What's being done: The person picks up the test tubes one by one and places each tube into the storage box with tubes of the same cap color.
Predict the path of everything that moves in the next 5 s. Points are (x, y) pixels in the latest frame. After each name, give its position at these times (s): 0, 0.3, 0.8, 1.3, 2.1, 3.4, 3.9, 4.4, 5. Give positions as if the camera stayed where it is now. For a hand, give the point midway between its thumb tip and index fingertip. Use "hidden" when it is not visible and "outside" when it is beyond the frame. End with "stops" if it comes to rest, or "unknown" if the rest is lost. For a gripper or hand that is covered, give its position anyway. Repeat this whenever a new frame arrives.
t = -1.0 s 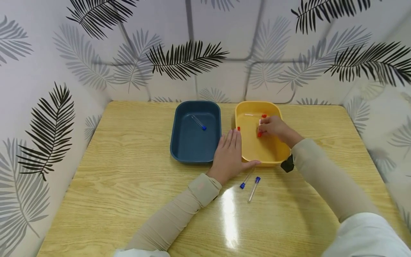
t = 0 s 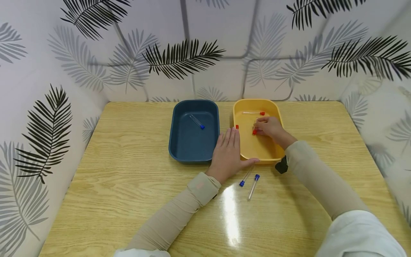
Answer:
red-capped test tube: (255, 126) (255, 125) (239, 124) stops
right hand: (252, 123) (252, 123) (252, 123) (253, 122) (253, 123) (268, 131) (267, 133) (253, 132) (239, 131)

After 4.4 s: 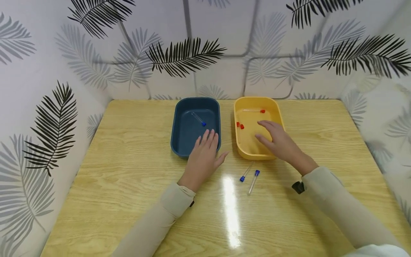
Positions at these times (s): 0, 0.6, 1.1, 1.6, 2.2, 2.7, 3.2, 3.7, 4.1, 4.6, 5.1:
left hand: (222, 143) (218, 146) (192, 136) (188, 137) stops
right hand: (254, 129) (239, 127) (249, 144) (262, 170) (253, 182) (251, 181) (251, 180) (250, 180) (250, 180) (250, 180) (252, 177)

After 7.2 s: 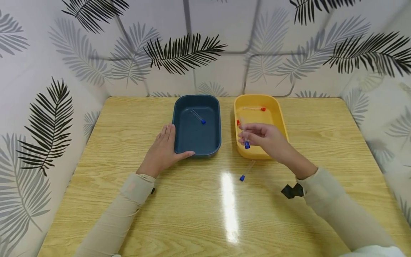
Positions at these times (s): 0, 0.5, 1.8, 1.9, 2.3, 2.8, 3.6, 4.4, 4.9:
blue-capped test tube: (245, 134) (232, 129) (193, 131) (191, 132) (184, 131) (181, 134) stops
right hand: (241, 132) (229, 129) (194, 129) (192, 130) (186, 130) (183, 132) (183, 133) (193, 123) (209, 122)

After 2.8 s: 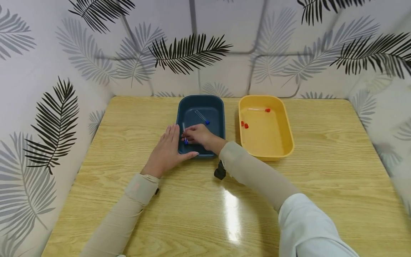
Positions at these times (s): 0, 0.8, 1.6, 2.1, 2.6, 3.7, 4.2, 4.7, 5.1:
right hand: (186, 132) (187, 133) (197, 123) (213, 122) (236, 127) (265, 167) (257, 170) stops

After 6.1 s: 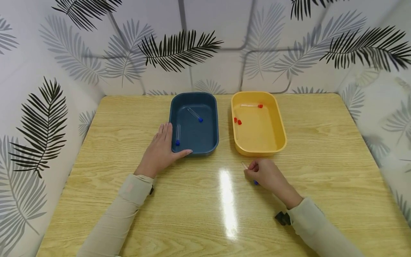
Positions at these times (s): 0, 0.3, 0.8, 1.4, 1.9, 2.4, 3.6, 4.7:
blue-capped test tube: (250, 173) (250, 174) (251, 174) (250, 174) (246, 173) (244, 168) (235, 132) (217, 120)
right hand: (245, 169) (245, 169) (246, 169) (246, 169) (242, 167) (240, 162) (231, 130) (215, 118)

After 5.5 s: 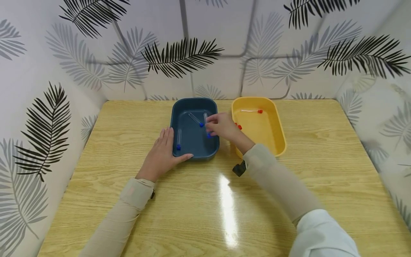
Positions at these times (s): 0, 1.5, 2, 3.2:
blue-capped test tube: (207, 126) (190, 132) (190, 131) (184, 133)
right hand: (207, 124) (192, 129) stops

